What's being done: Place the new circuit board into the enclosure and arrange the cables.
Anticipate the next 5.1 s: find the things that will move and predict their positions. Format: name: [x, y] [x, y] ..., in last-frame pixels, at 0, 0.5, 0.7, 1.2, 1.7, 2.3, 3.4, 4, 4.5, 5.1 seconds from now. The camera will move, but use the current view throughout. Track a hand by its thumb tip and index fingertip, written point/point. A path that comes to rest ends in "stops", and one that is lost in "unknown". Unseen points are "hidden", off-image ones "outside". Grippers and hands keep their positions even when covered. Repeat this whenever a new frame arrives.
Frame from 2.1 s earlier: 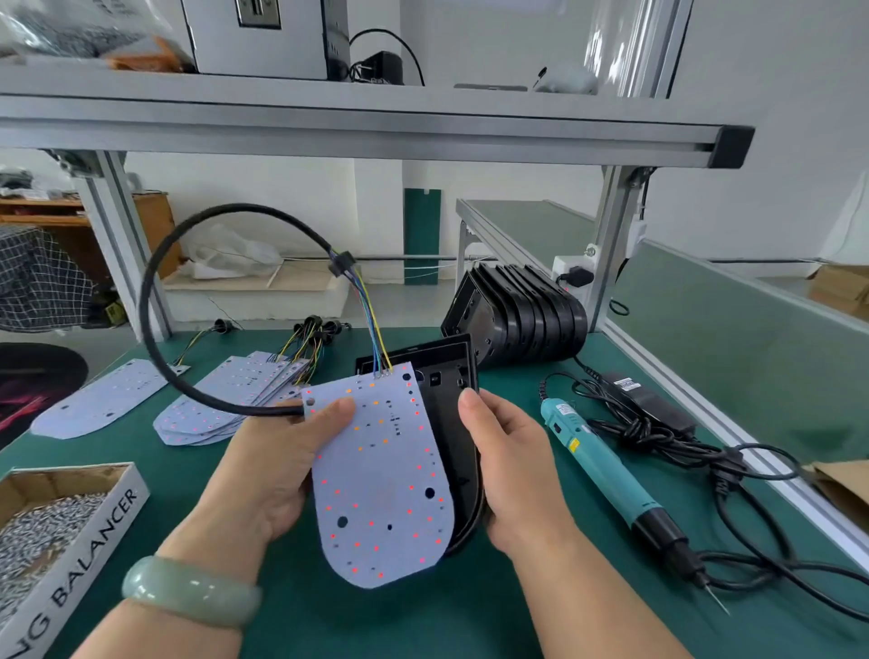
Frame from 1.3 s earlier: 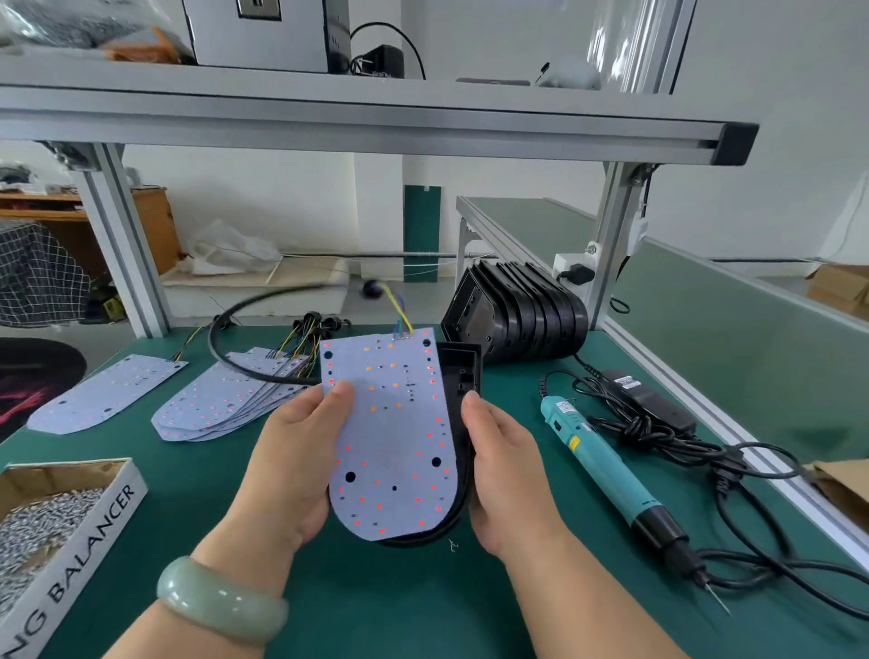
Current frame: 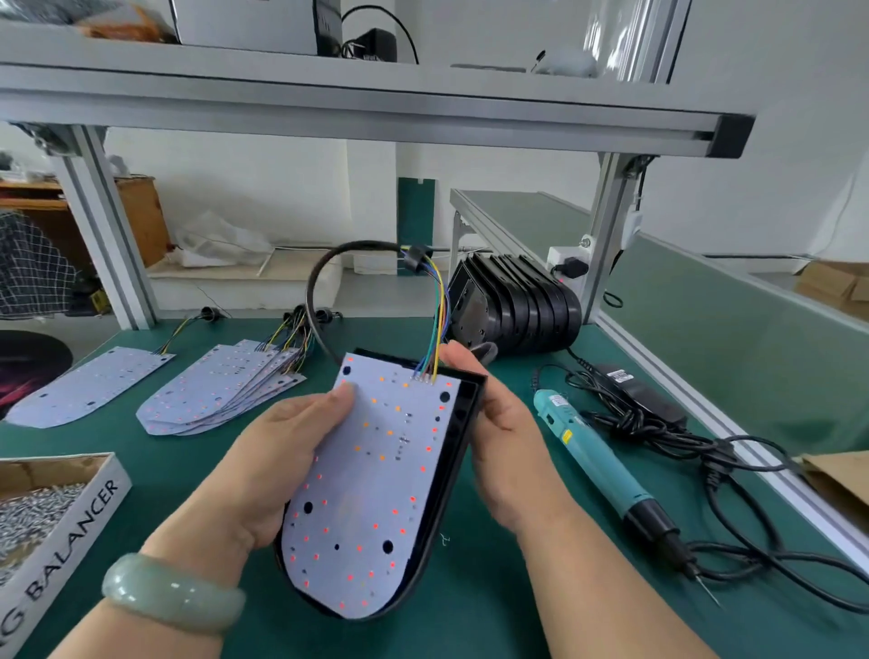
white LED circuit board: [369, 482] [330, 440] [289, 429] [357, 458] [332, 476] [362, 486] [395, 490] [355, 469] [358, 473] [370, 438]
black plastic enclosure: [401, 482] [387, 440] [348, 429] [387, 460] [407, 474] [426, 471] [404, 362] [419, 456] [420, 468] [399, 441]
black cable with white connector: [333, 255] [477, 367] [491, 357] [511, 363] [545, 401] [577, 339] hidden hidden [474, 341] [544, 376]
left hand: [352, 392]/[387, 416] [302, 359]/[357, 369] [273, 349]/[324, 362] [329, 368]/[366, 397] [338, 369]/[364, 431] [364, 388]/[395, 418] [375, 390]/[399, 431] [332, 369]/[375, 402] [334, 372]/[379, 411] [326, 354]/[318, 415]
right hand: [436, 401]/[434, 353] [473, 395]/[464, 399] [487, 406]/[505, 371] [431, 417]/[430, 342] [429, 431]/[417, 437] [505, 335]/[485, 322] [417, 382]/[440, 412] [427, 372]/[400, 382] [412, 413]/[399, 438] [459, 349]/[407, 353]

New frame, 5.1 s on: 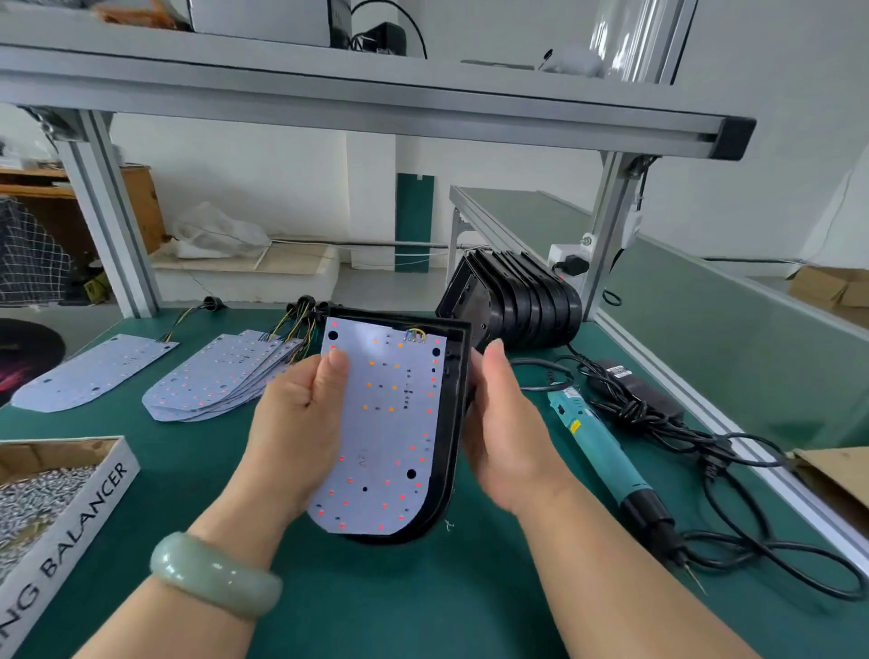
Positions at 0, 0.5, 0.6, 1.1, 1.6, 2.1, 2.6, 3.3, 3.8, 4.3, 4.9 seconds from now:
white LED circuit board: [380, 424] [395, 431] [396, 431] [403, 421] [414, 438] [418, 419] [407, 431] [425, 416] hidden hidden hidden
black plastic enclosure: [407, 428] [401, 431] [400, 431] [409, 420] [416, 438] [420, 417] [410, 430] [427, 416] [361, 387] [346, 355] [295, 368]
black cable with white connector: [550, 367] [534, 384] [533, 383] [543, 374] [542, 366] [536, 385] [542, 373] [561, 381] [633, 419] [576, 365] [572, 412]
left hand: [339, 341]/[329, 401] [365, 365]/[360, 401] [374, 371]/[351, 395] [382, 347]/[330, 321] [390, 360]/[384, 356] [391, 384]/[400, 393] [380, 370]/[381, 383] [392, 363]/[345, 342] [368, 359]/[358, 359] [337, 384]/[340, 350] [392, 375]/[417, 419]
right hand: [467, 340]/[415, 343] [434, 368]/[417, 362] [433, 365]/[417, 361] [445, 360]/[435, 356] [443, 363]/[437, 365] [444, 379]/[433, 350] [447, 379]/[436, 355] [467, 367]/[459, 352] [461, 372]/[447, 341] [427, 405]/[417, 421] [398, 417]/[372, 428]

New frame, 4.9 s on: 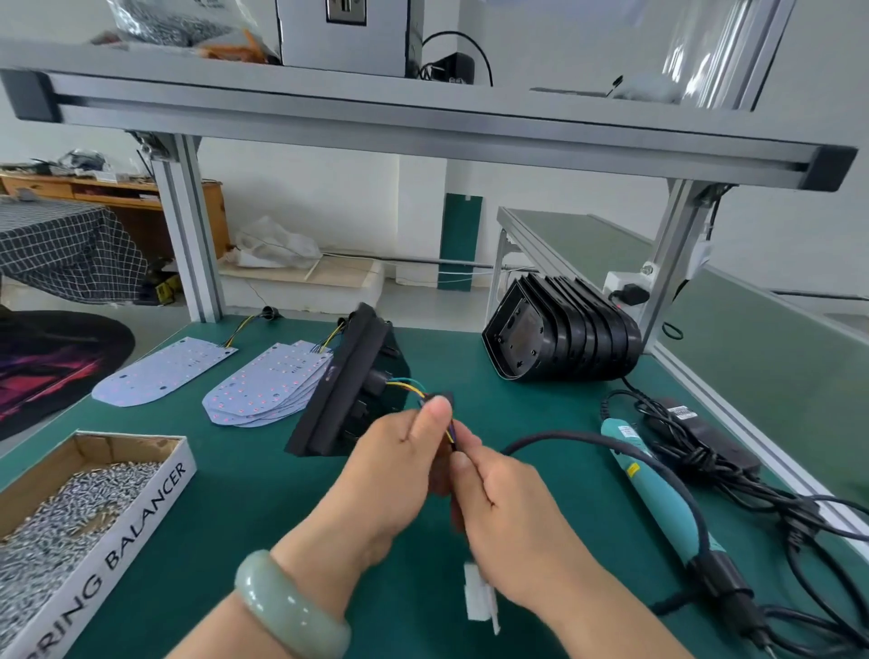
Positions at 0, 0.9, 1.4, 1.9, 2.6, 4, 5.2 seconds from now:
black plastic enclosure: [349, 385] [410, 382] [427, 376] [431, 418] [436, 403] [457, 382] [452, 451]
black cable with white connector: [638, 457] [645, 446] [673, 457] [685, 433] [695, 424] [721, 469] [678, 456]
left hand: [443, 400]/[466, 447] [448, 409]/[468, 447] [460, 415]/[469, 441] [438, 424]/[440, 349] [442, 423]/[452, 398] [447, 431]/[466, 426] [443, 440]/[433, 412]
right hand: [448, 444]/[420, 452] [443, 454]/[448, 511] [465, 434]/[441, 442] [484, 401]/[459, 424] [478, 402]/[464, 421] [502, 403]/[496, 384] [499, 452]/[478, 385]

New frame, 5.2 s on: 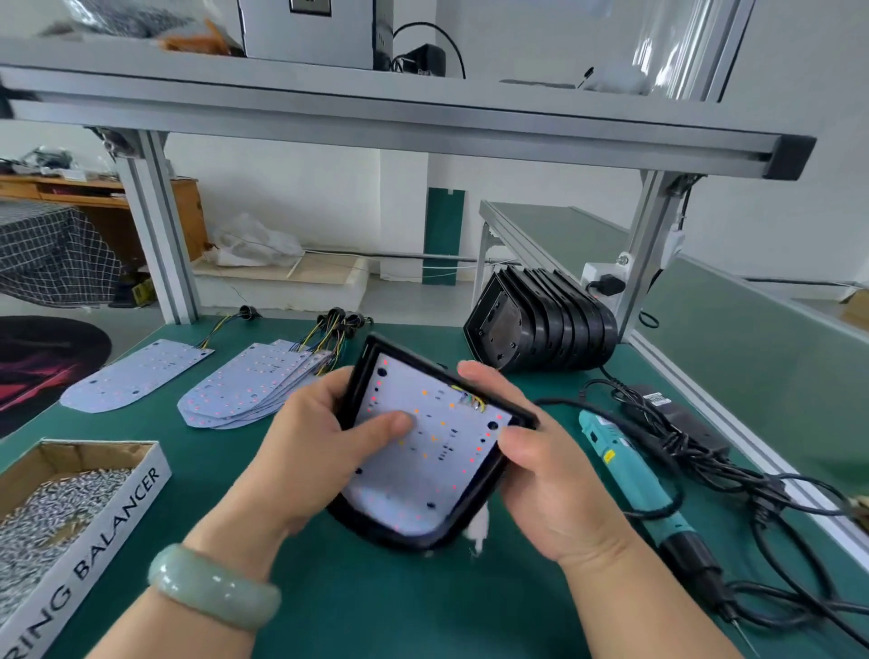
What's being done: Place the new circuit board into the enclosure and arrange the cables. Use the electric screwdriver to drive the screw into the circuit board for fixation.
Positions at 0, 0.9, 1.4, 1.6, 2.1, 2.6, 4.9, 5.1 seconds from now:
white LED circuit board: [425, 446] [416, 468] [412, 469] [406, 440] [372, 427] [411, 455] [412, 483] [412, 483]
black plastic enclosure: [428, 446] [441, 436] [442, 434] [437, 433] [373, 420] [415, 450] [409, 476] [409, 476]
black cable with white connector: [645, 442] [599, 408] [598, 410] [610, 440] [559, 454] [568, 439] [519, 528] [519, 528]
left hand: [418, 435]/[408, 407] [444, 434]/[455, 379] [437, 431]/[448, 366] [408, 436]/[403, 418] [360, 411]/[369, 415] [390, 455]/[410, 453] unknown
right hand: [472, 444]/[453, 379] [452, 433]/[447, 380] [455, 430]/[452, 377] [476, 413]/[475, 363] [491, 464]/[464, 439] [455, 486]/[423, 467] unknown

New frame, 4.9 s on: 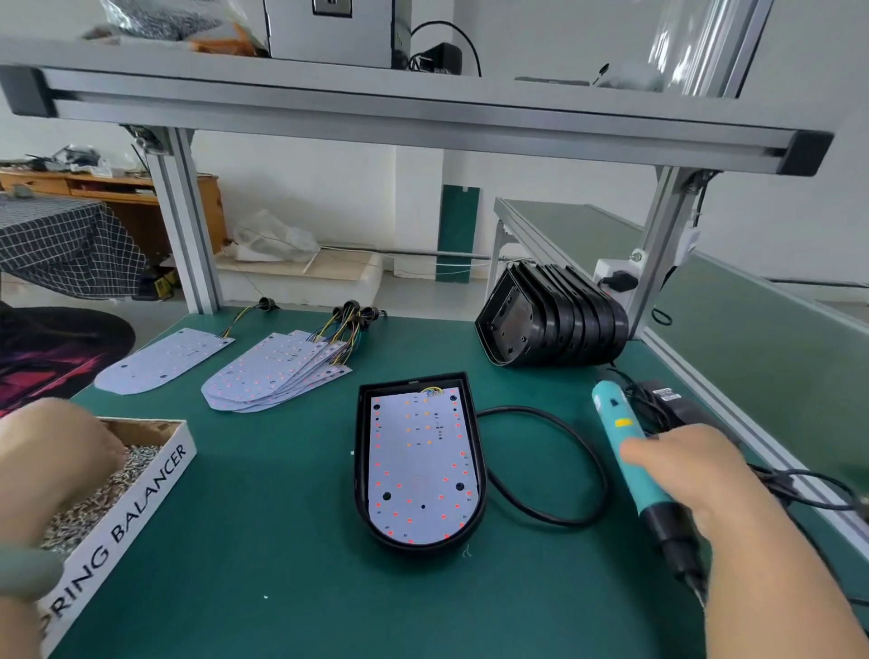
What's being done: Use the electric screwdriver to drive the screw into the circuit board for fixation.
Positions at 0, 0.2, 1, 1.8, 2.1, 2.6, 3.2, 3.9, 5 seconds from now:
white LED circuit board: [421, 465] [421, 465] [421, 465] [421, 465] [421, 465] [421, 465] [421, 465] [421, 465] [441, 467]
black plastic enclosure: [420, 462] [420, 462] [420, 462] [420, 462] [420, 462] [420, 462] [420, 462] [420, 462] [448, 467]
teal electric screwdriver: hidden hidden [633, 405] [648, 407] [657, 396] [658, 394] [652, 400] [647, 401] [589, 387]
small silver screw: hidden hidden hidden [478, 450] [476, 446] [469, 440] [459, 425] [454, 438] [451, 510]

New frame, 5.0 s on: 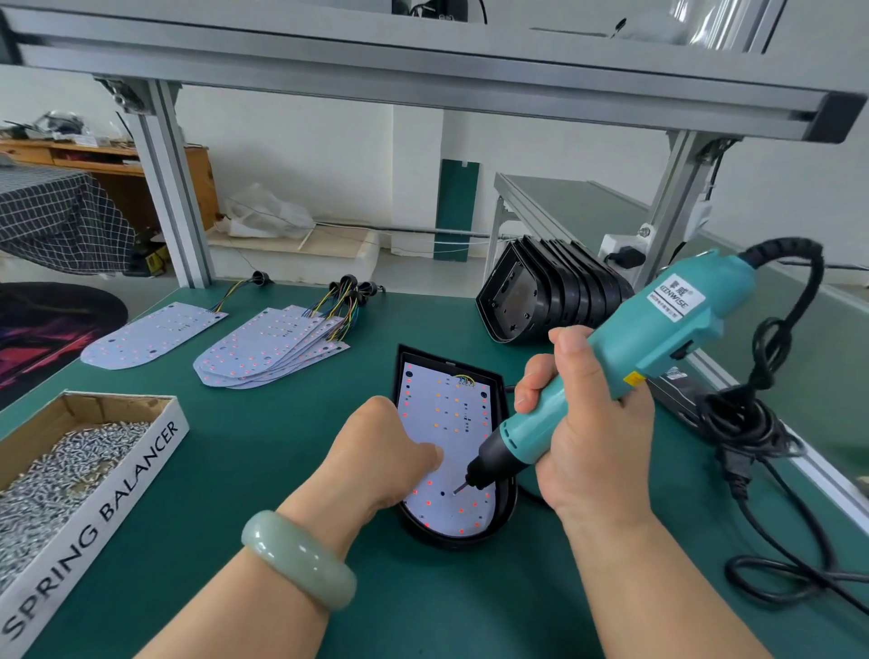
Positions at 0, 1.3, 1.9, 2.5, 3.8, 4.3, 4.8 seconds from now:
white LED circuit board: [447, 446] [444, 447] [444, 447] [444, 450] [427, 449] stops
black plastic enclosure: [451, 446] [448, 448] [446, 448] [445, 450] [423, 448] stops
teal electric screwdriver: [618, 360] [596, 347] [588, 340] [571, 338] [676, 383] stops
left hand: [431, 442]/[396, 434] [427, 440]/[388, 433] [431, 440]/[392, 436] [428, 443]/[389, 435] [250, 360]/[242, 394] unknown
right hand: [555, 329]/[554, 354] [507, 350]/[511, 338] [508, 349]/[504, 337] [494, 350]/[496, 348] [645, 333]/[645, 358] stops

